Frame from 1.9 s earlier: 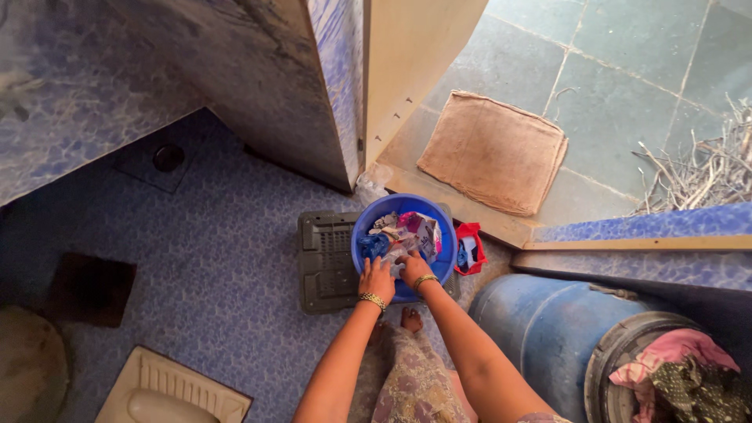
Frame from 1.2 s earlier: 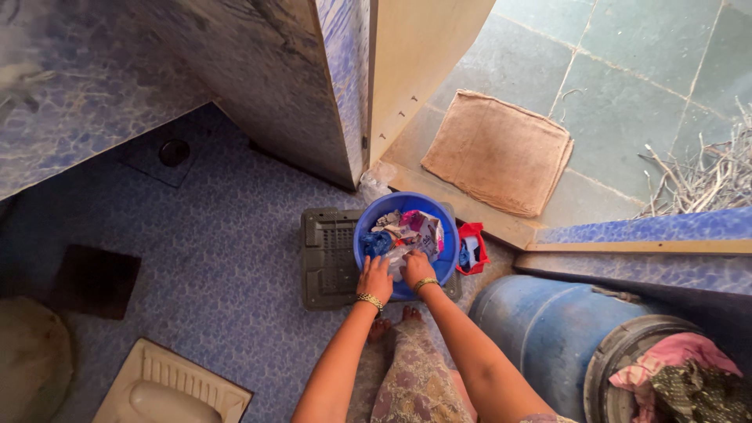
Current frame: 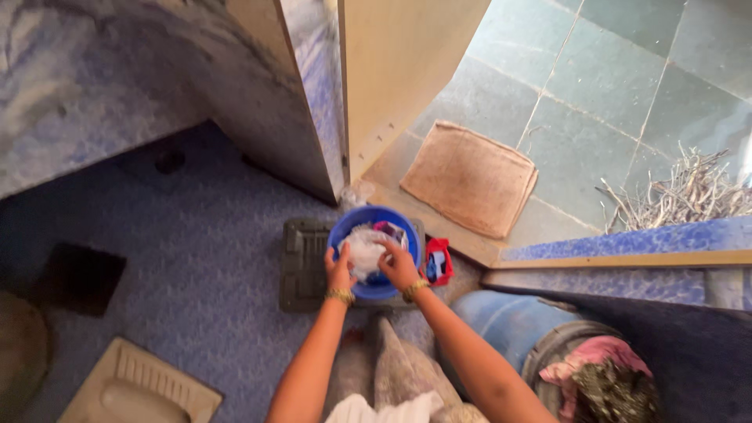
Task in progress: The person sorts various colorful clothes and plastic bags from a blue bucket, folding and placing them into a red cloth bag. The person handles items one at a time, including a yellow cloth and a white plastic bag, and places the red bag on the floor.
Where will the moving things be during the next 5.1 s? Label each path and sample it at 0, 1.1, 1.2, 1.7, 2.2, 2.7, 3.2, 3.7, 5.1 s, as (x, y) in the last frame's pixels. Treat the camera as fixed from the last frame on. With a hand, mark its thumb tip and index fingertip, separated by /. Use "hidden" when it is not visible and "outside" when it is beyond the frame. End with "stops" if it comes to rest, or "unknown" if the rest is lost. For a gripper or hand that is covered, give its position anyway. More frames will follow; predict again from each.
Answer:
translucent white plastic bag: (363, 251) (367, 246) (365, 247) (363, 257) (350, 242) (354, 244) (356, 233) (353, 239) (362, 239)
left hand: (348, 245)/(338, 246) (356, 256)/(357, 252) (344, 252)/(347, 251) (336, 259)/(330, 251) (358, 248)/(354, 240) (347, 244)/(337, 244) (348, 243)/(345, 236) (331, 232)/(336, 229) (338, 254)/(339, 226)
right hand: (382, 261)/(376, 241) (372, 247)/(374, 249) (369, 251)/(375, 250) (391, 246)/(396, 242) (363, 256)/(362, 248) (366, 246)/(367, 228) (370, 240)/(368, 238) (366, 242)/(366, 238) (379, 220)/(386, 212)

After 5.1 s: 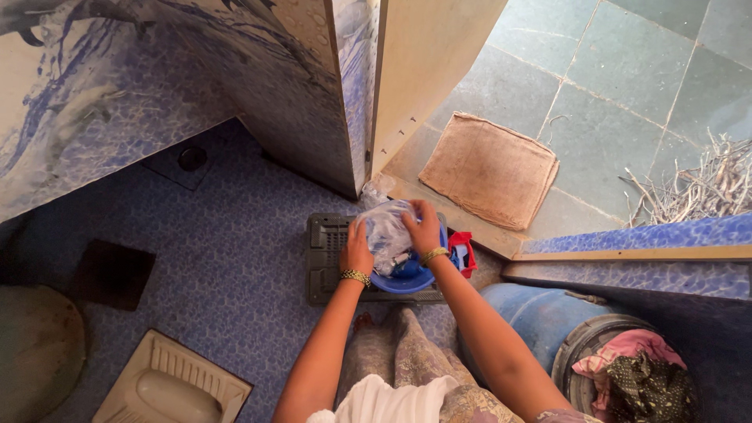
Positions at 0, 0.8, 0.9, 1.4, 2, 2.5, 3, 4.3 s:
left hand: (364, 248)/(363, 220) (380, 249)/(389, 228) (378, 250)/(385, 225) (364, 251)/(364, 227) (364, 253)/(364, 231) stops
right hand: (404, 214)/(411, 206) (389, 262)/(381, 251) (386, 259)/(381, 250) (386, 243)/(381, 234) (406, 237)/(391, 221) (408, 237)/(395, 223) stops

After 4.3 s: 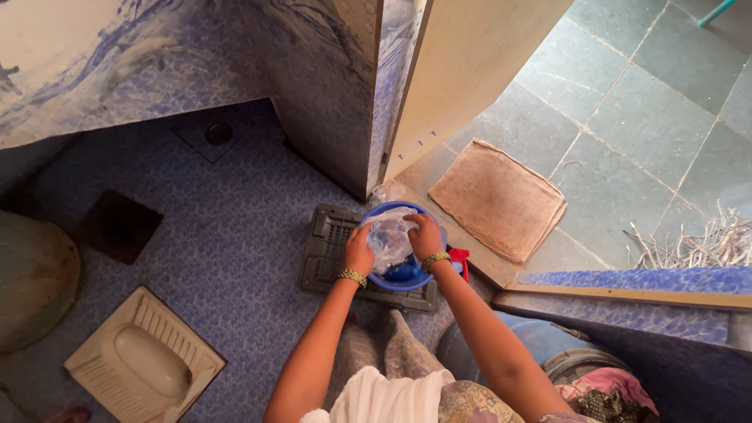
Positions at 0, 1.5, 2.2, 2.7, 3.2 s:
translucent white plastic bag: (390, 237) (387, 235) (378, 234) (369, 234) (351, 234)
left hand: (365, 245)/(369, 223) (361, 243)/(366, 225) (355, 241)/(355, 222) (346, 241)/(345, 222) (331, 243)/(327, 221)
right hand: (415, 230)/(406, 219) (412, 221)/(407, 213) (404, 222)/(397, 213) (391, 224)/(386, 213) (373, 226)/(368, 215)

